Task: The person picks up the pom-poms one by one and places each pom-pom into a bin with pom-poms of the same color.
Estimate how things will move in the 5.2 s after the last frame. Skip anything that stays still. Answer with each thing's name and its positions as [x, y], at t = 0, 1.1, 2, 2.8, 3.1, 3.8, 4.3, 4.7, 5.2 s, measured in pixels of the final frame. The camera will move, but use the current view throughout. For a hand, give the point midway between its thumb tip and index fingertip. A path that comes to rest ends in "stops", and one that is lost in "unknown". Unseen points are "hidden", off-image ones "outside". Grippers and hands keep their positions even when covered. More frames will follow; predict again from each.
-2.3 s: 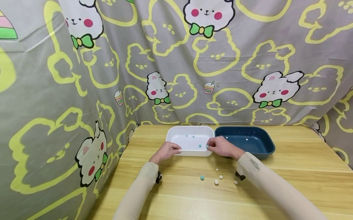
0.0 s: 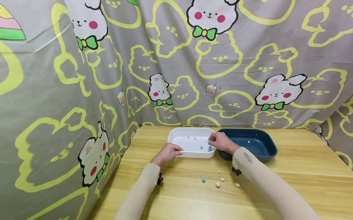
teal pom-pom: [210, 141] [209, 140] [201, 143] stops
right hand: [209, 143] [208, 142] [208, 141] [212, 152] [211, 159] [208, 178] [203, 181] stops

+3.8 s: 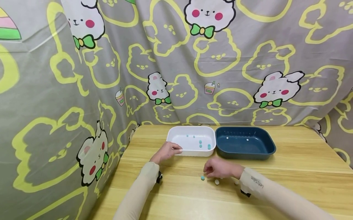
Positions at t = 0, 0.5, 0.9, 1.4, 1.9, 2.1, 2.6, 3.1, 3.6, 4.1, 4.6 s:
teal pom-pom: [202, 178] [203, 177] [202, 178] [202, 178] [204, 174] [205, 172] [206, 168] [208, 160] [208, 152] [208, 147] [209, 144]
right hand: [207, 177] [203, 180] [203, 181] [203, 181] [205, 177] [206, 175] [207, 170] [208, 164] [209, 155] [209, 150] [210, 146]

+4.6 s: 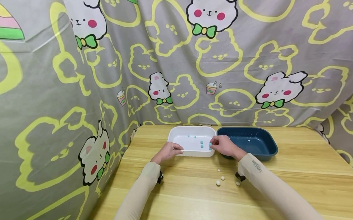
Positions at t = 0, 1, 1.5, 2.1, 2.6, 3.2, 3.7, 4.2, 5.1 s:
teal pom-pom: [210, 144] [210, 138] [209, 136] [209, 135] [211, 142] stops
left hand: [184, 153] [184, 153] [184, 153] [183, 153] [184, 152] [184, 152] [188, 151] [208, 165] [221, 183]
right hand: [211, 147] [211, 141] [210, 138] [209, 136] [209, 135] [209, 136] [209, 135] [238, 146] [260, 156]

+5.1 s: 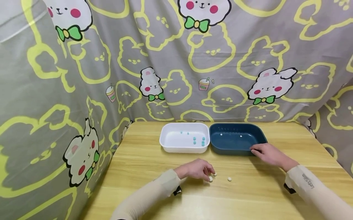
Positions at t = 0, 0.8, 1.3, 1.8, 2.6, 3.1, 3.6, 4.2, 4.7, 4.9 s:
large white pom-pom: [210, 178] [210, 179] [212, 177] [213, 154] [217, 136] [218, 134] [216, 135] [217, 147] stops
left hand: [213, 180] [214, 183] [214, 182] [217, 157] [219, 138] [220, 136] [218, 136] [216, 137] [215, 151] [215, 158]

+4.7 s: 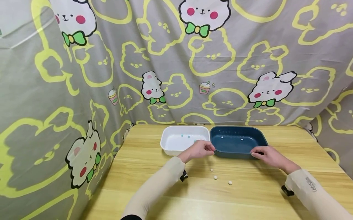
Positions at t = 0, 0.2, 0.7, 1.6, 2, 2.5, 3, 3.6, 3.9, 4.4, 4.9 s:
small white pom-pom: [212, 170] [212, 170] [212, 170] [212, 170] [212, 169] [215, 164] [217, 158] [218, 147] [219, 145] [218, 143] [217, 141]
left hand: [215, 154] [216, 160] [214, 171] [213, 174] [213, 172] [217, 168] [219, 161] [220, 150] [222, 148] [221, 145] [219, 144]

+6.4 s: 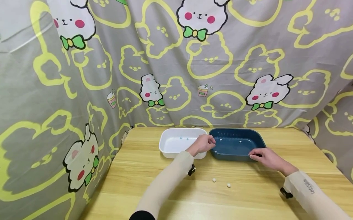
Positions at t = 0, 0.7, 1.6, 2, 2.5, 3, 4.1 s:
medium white pom-pom: [214, 180] [214, 180] [214, 179] [215, 178] [216, 171] [216, 165] [219, 151]
left hand: [216, 146] [215, 174] [215, 183] [216, 182] [217, 175] [218, 168] [221, 154]

